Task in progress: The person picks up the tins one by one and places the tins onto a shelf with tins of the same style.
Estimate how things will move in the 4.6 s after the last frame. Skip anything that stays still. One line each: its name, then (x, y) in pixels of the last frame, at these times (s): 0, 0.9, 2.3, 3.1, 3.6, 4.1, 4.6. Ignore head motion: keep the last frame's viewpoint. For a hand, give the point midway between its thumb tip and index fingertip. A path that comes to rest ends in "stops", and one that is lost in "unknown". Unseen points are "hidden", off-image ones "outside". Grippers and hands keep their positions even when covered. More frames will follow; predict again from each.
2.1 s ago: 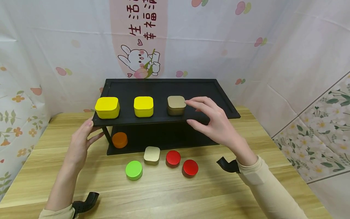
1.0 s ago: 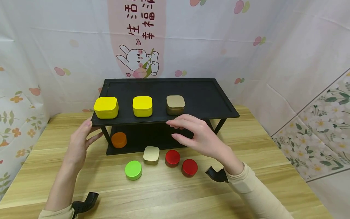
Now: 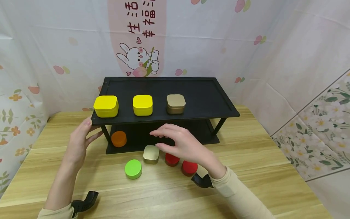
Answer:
right hand: (156, 142) (149, 149) (148, 153) (149, 154) (149, 153) (149, 150) (151, 148)

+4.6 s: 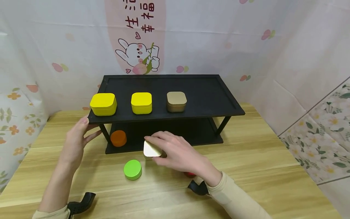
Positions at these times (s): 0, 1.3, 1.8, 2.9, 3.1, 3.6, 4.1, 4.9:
gold square tin: (153, 149) (187, 127) (199, 118) (214, 103) (215, 102) (214, 100) stops
right hand: (151, 148) (187, 126) (198, 118) (214, 103) (216, 100) (215, 98) (214, 99) (212, 100)

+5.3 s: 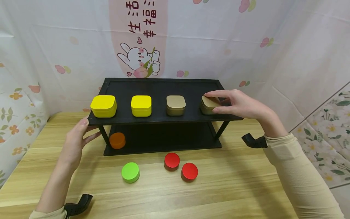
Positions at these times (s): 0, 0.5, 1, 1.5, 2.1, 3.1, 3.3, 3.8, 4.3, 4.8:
right hand: (211, 104) (211, 103) (215, 101) (215, 103) (202, 114) (177, 138) (170, 144) (154, 155) (142, 161) (134, 167)

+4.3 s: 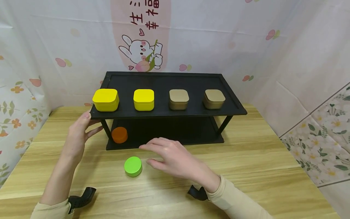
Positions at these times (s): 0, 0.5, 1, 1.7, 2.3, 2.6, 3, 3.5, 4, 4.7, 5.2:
green round tin: (133, 166) (133, 166) (133, 166) (133, 167) (133, 163) (135, 157) (138, 150) (141, 142) (143, 137) (145, 135) (146, 135)
right hand: (145, 156) (137, 162) (131, 166) (131, 167) (133, 162) (135, 156) (137, 149) (140, 141) (142, 136) (144, 133) (145, 133)

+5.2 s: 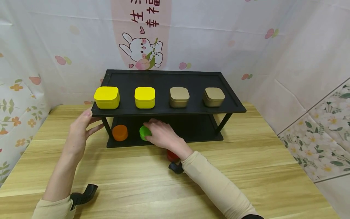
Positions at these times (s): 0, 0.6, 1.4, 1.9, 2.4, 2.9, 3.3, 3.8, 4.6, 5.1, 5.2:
right hand: (146, 131) (145, 130) (143, 129) (147, 129) (155, 132) (165, 140) (174, 147) (185, 156) (192, 164) stops

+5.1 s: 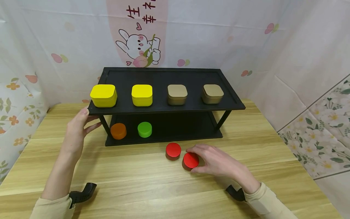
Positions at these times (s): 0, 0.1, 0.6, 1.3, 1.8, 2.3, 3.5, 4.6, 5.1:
red round tin: (191, 161) (191, 161) (192, 158) (193, 148) (191, 139) (186, 134) (179, 127) (174, 127) (175, 127)
right hand: (191, 163) (191, 163) (192, 160) (194, 149) (191, 140) (186, 135) (178, 128) (175, 127) (175, 128)

